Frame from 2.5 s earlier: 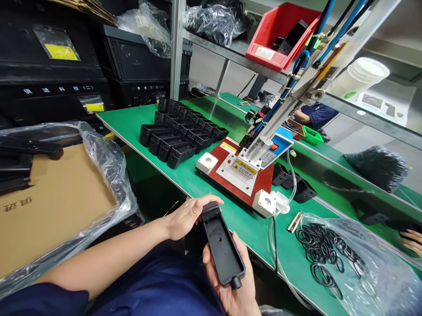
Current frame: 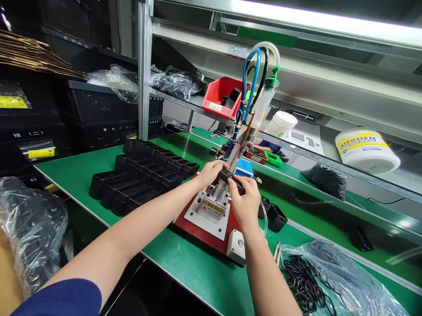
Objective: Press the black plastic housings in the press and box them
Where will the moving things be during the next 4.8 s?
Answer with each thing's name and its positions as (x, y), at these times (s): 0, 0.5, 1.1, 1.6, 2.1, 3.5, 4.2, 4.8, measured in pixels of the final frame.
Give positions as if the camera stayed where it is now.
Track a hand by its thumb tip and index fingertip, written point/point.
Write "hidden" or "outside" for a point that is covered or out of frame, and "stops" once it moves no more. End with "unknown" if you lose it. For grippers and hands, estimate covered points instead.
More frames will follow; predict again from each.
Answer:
black rubber O-ring: hidden hidden hidden hidden hidden hidden (205, 273) (194, 248)
left hand: (223, 164)/(227, 169) (220, 166)/(226, 169) (216, 166)/(224, 171) (212, 169)/(216, 167) (172, 231)/(176, 226) (171, 232)/(176, 229) (199, 265)/(197, 281) (188, 240)/(187, 259)
right hand: (231, 180)/(232, 177) (227, 182)/(231, 176) (226, 183)/(227, 177) (234, 189)/(235, 177) (292, 268)/(289, 269) (288, 265)/(282, 261) (214, 264)/(203, 259) (198, 264)/(190, 257)

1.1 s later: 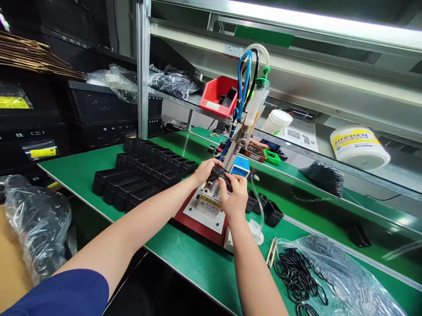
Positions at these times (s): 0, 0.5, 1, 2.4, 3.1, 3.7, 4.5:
black rubber O-ring: hidden hidden hidden hidden (203, 261) (192, 239) (224, 172)
left hand: (214, 163)/(222, 168) (210, 165)/(215, 164) (172, 225)/(176, 220) (171, 226)/(176, 223) (197, 254)/(195, 268) (188, 231)/(186, 249) (189, 235)/(184, 247)
right hand: (223, 179)/(225, 173) (231, 184)/(232, 174) (287, 260)/(285, 261) (282, 257)/(278, 253) (211, 252)/(201, 247) (196, 252)/(189, 246) (224, 177)/(222, 173)

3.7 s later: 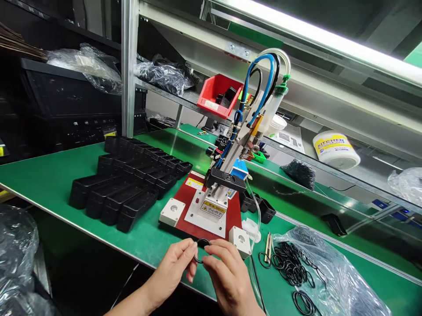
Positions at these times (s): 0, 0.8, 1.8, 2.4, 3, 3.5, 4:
black rubber O-ring: (203, 251) (229, 177) stops
left hand: (198, 243)/(196, 262) (196, 246)/(191, 258) (177, 222)/(182, 214) (179, 216)/(179, 209) stops
right hand: (212, 266)/(204, 261) (231, 182)/(227, 178) (239, 251)/(241, 241) (243, 246)/(246, 237) (243, 246)/(242, 236) stops

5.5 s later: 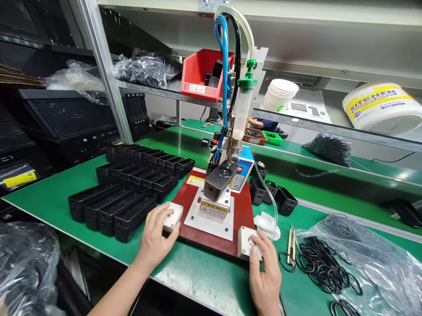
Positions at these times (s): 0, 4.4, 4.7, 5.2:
black plastic box-shaped housing shell: hidden outside (261, 315) outside
right hand: (252, 251)/(252, 238) outside outside/(243, 278) outside

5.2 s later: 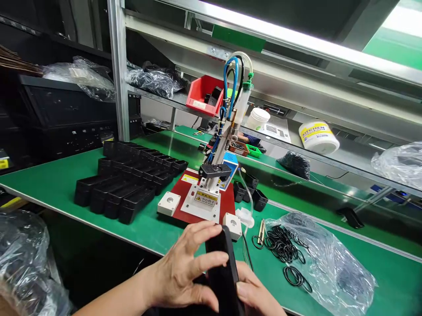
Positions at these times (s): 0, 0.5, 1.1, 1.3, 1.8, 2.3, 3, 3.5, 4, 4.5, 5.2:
black plastic box-shaped housing shell: (223, 270) (229, 279) (229, 235) (217, 232) (224, 202) (217, 167) stops
left hand: (216, 310)/(227, 257) (224, 306)/(229, 252) (228, 234)/(235, 229) (220, 222)/(223, 231) (225, 214)/(228, 195) (217, 169)/(214, 162) (210, 162)/(209, 155) (207, 152)/(210, 149) (206, 154)/(211, 157) stops
right hand: (241, 289)/(218, 268) (247, 264)/(229, 261) (220, 264)/(224, 235) (235, 253)/(244, 230) (230, 210)/(228, 201) (222, 169)/(219, 166) stops

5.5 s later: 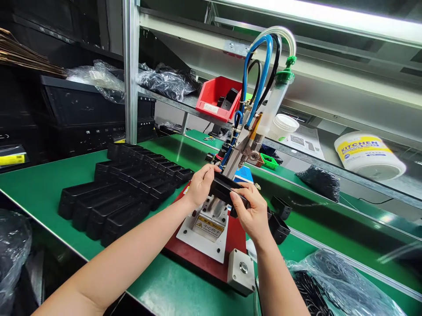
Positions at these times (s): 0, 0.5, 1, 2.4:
right hand: (232, 194)/(229, 194) (232, 195)/(229, 192) (228, 192)/(224, 187) (230, 191)/(226, 191)

